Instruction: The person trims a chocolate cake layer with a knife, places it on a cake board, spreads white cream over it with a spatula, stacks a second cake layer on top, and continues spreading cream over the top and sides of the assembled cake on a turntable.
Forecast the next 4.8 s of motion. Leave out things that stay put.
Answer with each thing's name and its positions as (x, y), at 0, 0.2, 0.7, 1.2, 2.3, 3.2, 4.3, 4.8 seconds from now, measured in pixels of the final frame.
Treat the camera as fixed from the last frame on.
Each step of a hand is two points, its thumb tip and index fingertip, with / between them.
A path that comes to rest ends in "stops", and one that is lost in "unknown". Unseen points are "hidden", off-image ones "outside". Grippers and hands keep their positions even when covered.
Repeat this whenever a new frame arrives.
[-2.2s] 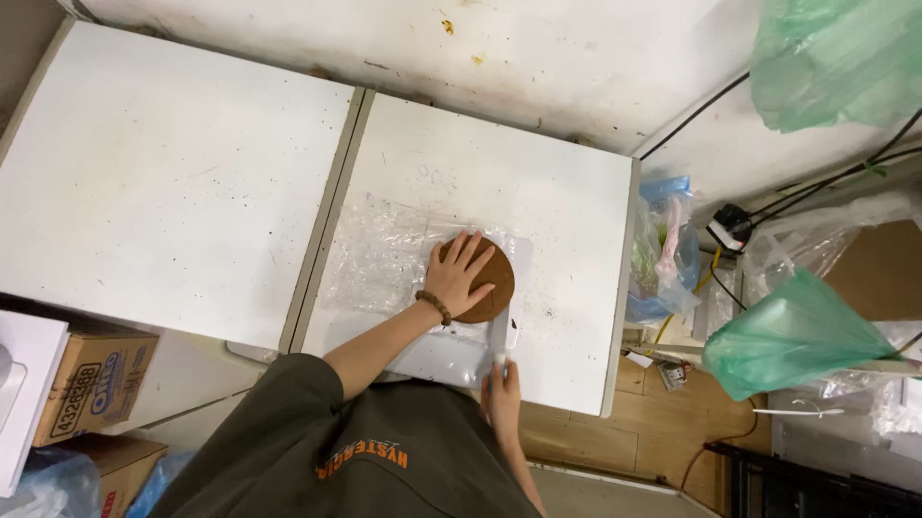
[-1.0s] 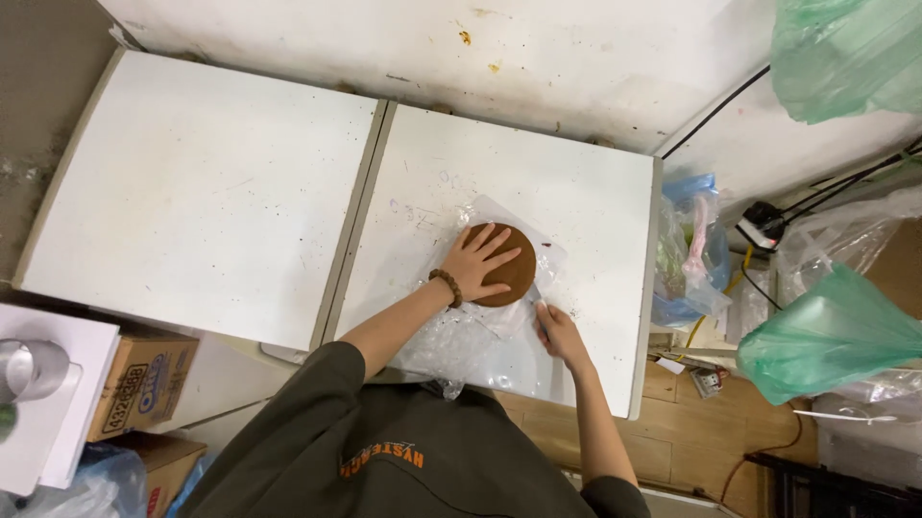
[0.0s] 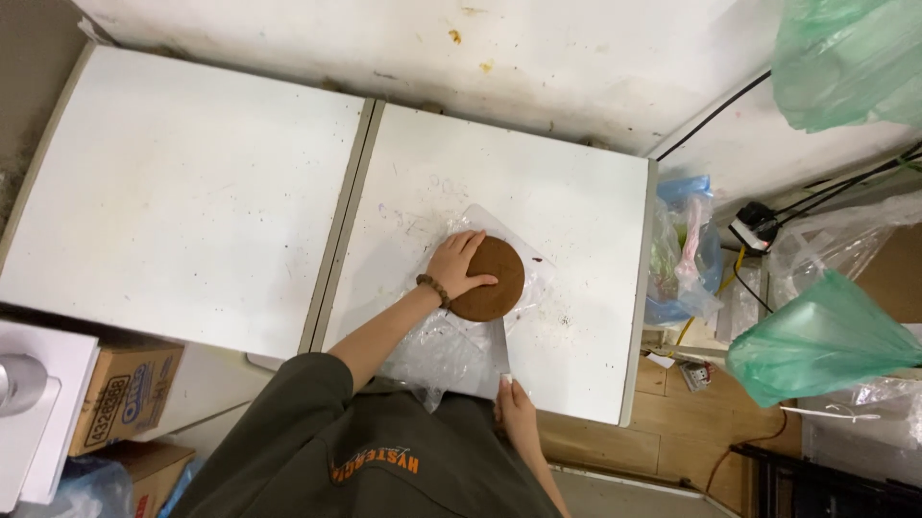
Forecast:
round chocolate cake layer: (483, 278) (483, 278) (488, 282) (486, 288) (479, 275) (474, 282) (469, 266) (477, 260)
blue-handled knife: (501, 350) (492, 339) (518, 334) (491, 344) (533, 345) (514, 328) (481, 320) (481, 320)
white cutting board: (521, 252) (524, 258) (529, 256) (525, 264) (463, 227) (467, 329) (415, 273) (422, 270)
clear plastic wrap: (447, 348) (443, 352) (471, 363) (452, 365) (497, 345) (532, 329) (535, 314) (548, 277)
left hand: (495, 281)/(480, 232) (495, 281)/(479, 234) (493, 271)/(460, 237) (494, 281)/(462, 248) (491, 301)/(493, 256) (494, 290)/(515, 276) (483, 281)/(488, 244) (495, 271)/(487, 233)
right hand: (503, 378)/(497, 398) (494, 351)/(486, 371) (524, 349)/(523, 368) (485, 352)/(483, 362) (550, 377)/(551, 398) (519, 343)/(514, 365) (478, 327)/(472, 343) (481, 330)/(472, 345)

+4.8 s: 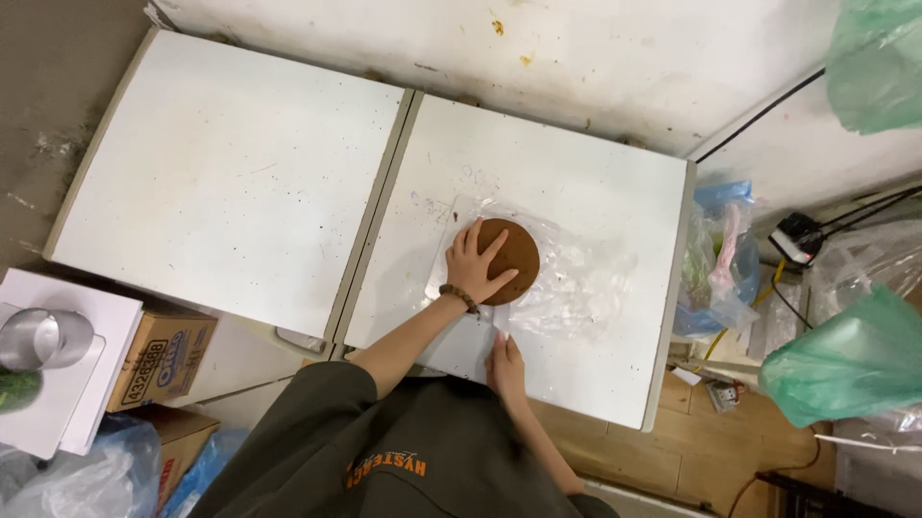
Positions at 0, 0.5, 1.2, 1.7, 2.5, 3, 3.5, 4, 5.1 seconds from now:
round chocolate cake layer: (498, 262) (497, 263) (501, 273) (503, 284) (507, 292) (508, 290) (515, 295) (453, 239) outside
blue-handled knife: (501, 322) (534, 313) (506, 328) (516, 342) (521, 348) (530, 348) (524, 354) (599, 278) (574, 333)
white cutting board: (444, 270) (479, 318) (475, 327) (492, 338) (539, 337) (494, 343) (559, 314) (495, 341) (495, 341)
clear plastic wrap: (571, 281) (561, 225) (568, 230) (550, 221) (507, 210) (491, 212) (471, 226) (532, 228) (532, 228)
left hand: (516, 274)/(509, 235) (505, 260)/(507, 221) (509, 267)/(513, 233) (482, 330)/(504, 272) (496, 338)/(496, 281) (493, 338)/(515, 280) (499, 355)/(512, 287) (433, 265)/(441, 246) outside
right hand: (501, 333)/(491, 348) (538, 313)/(536, 332) (507, 336)/(496, 354) (519, 335)/(512, 355) (521, 351)/(514, 369) (533, 360)/(524, 376) (527, 349)/(516, 364) (590, 316)/(601, 314) outside

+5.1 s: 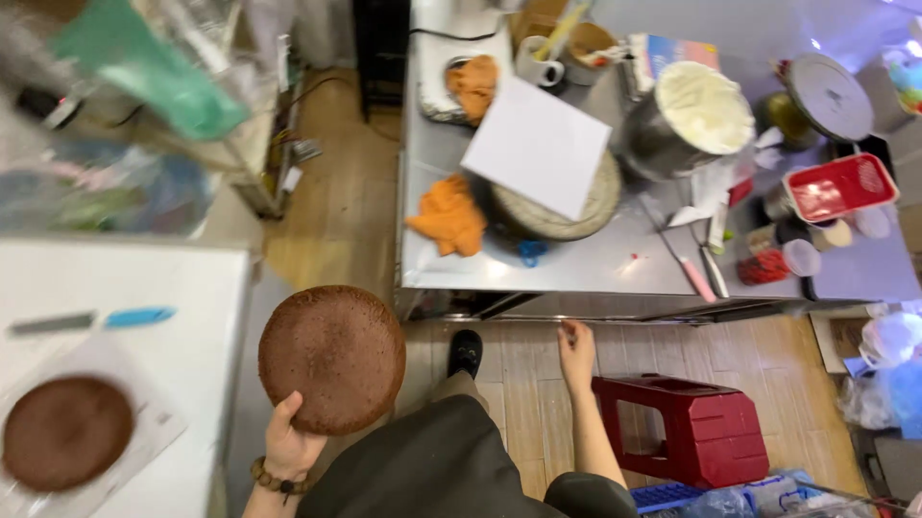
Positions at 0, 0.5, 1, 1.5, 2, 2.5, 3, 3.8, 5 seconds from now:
round chocolate cake layer: (331, 358) (458, 241) (504, 170) (546, 184) (495, 170) (470, 176) (477, 170) (562, 177) (553, 178)
pink-handled icing spatula: (677, 253) (669, 308) (907, 254) (823, 128) (729, 141) (608, 156) (607, 173) (653, 160) (627, 177)
square white cake board: (536, 147) (536, 147) (536, 147) (536, 147) (536, 147) (545, 165) (570, 168) (570, 168) (550, 189)
left hand: (295, 392)/(315, 361) (446, 250)/(445, 235) (494, 172)/(486, 162) (536, 176)/(532, 170) (486, 175)/(482, 162) (452, 186)/(453, 176) (464, 181)/(456, 165) (550, 169)/(535, 155) (575, 204)/(572, 167)
right hand: (560, 330)/(566, 320) (665, 333)/(672, 310) (853, 242)/(842, 233) (825, 126)/(800, 128) (754, 169)/(741, 163) (608, 182)/(599, 173) (632, 212)/(619, 195) (659, 206)/(660, 185) (602, 221)/(624, 198)

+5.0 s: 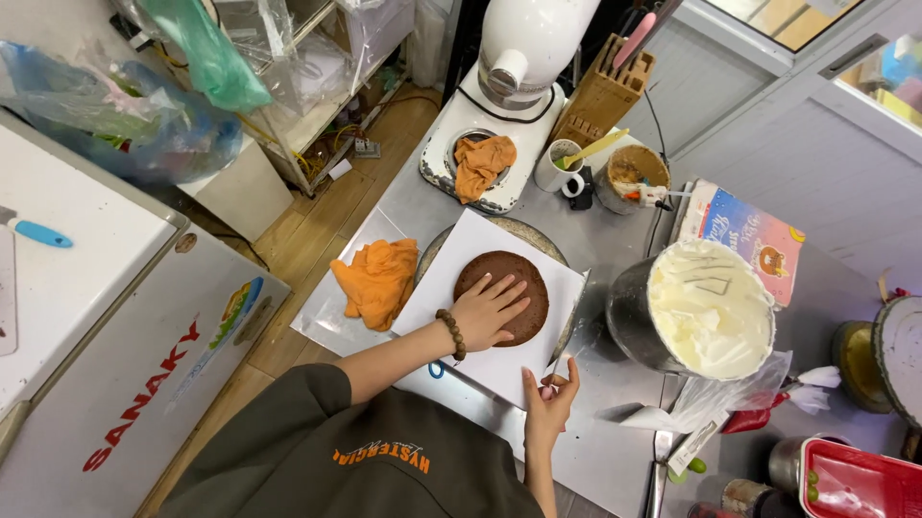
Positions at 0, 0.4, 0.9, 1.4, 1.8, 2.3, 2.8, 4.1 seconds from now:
pink-handled icing spatula: (563, 345) (581, 292) (446, 265) (453, 266) (465, 270) (458, 261) (463, 256) (460, 250)
yellow-green pastry brush: (591, 148) (591, 148) (584, 148) (586, 137) (591, 134) (584, 221) (558, 369) (504, 297)
left hand: (511, 337)/(528, 298) (530, 384)/(536, 315) (443, 326)/(428, 334) (445, 321)/(434, 327) (450, 325)/(442, 324) (445, 325)/(439, 326) (445, 325)/(438, 330) (443, 319)/(440, 316)
right hand: (525, 373)/(570, 362) (566, 316)/(572, 282) (591, 128)/(608, 134) (575, 129)/(580, 139) (589, 118)/(591, 131) (587, 216)/(587, 222) (549, 366)/(552, 361) (501, 292)/(503, 297)

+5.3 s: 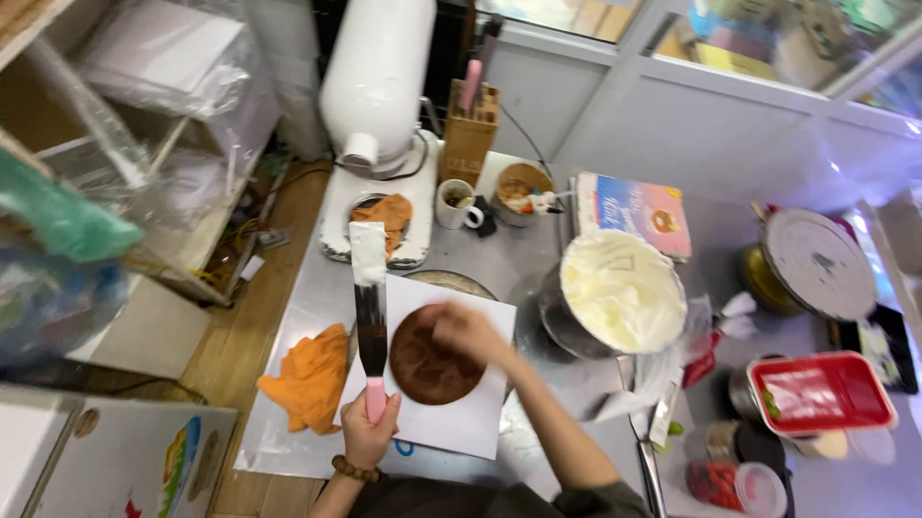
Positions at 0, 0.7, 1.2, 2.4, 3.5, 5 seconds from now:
pink-handled icing spatula: (372, 324) (733, 304) (687, 298) (661, 295) (487, 346) (661, 306)
left hand: (396, 396)/(394, 405) (289, 357)/(290, 351) (365, 378)/(348, 354) (375, 370)/(350, 347) (379, 373)/(347, 348) (380, 372)/(355, 344)
right hand: (435, 331)/(429, 311) (757, 308)/(756, 299) (692, 297)/(696, 293) (669, 302)/(671, 302) (527, 399)/(511, 367) (685, 324)/(676, 316)

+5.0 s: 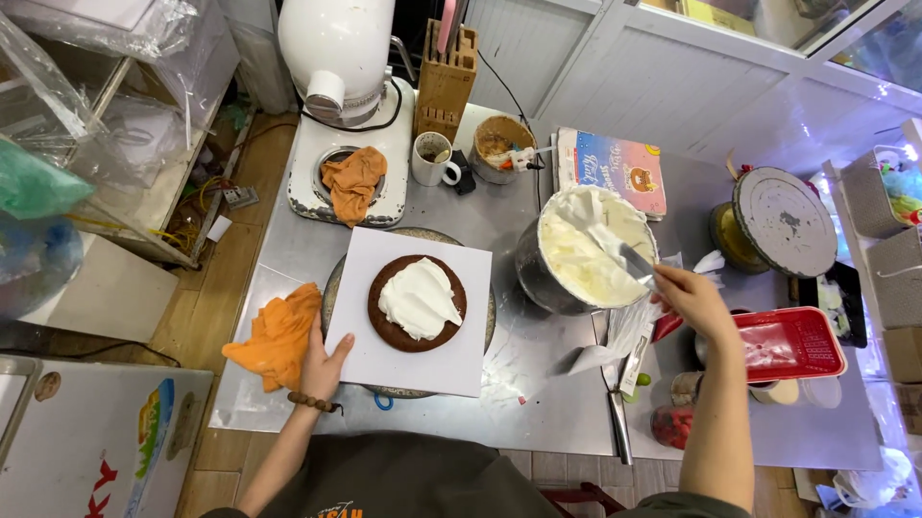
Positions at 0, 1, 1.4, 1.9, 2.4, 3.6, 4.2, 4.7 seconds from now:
pink-handled icing spatula: (634, 262) (549, 288) (491, 317) (468, 323) (454, 338) (463, 324) (612, 277) (610, 390)
right hand: (656, 280)/(648, 271) (584, 344)/(573, 313) (527, 355)/(512, 333) (511, 358)/(496, 341) (501, 358)/(487, 340) (495, 364)/(486, 344) (611, 337)/(610, 315) (611, 446)/(625, 419)

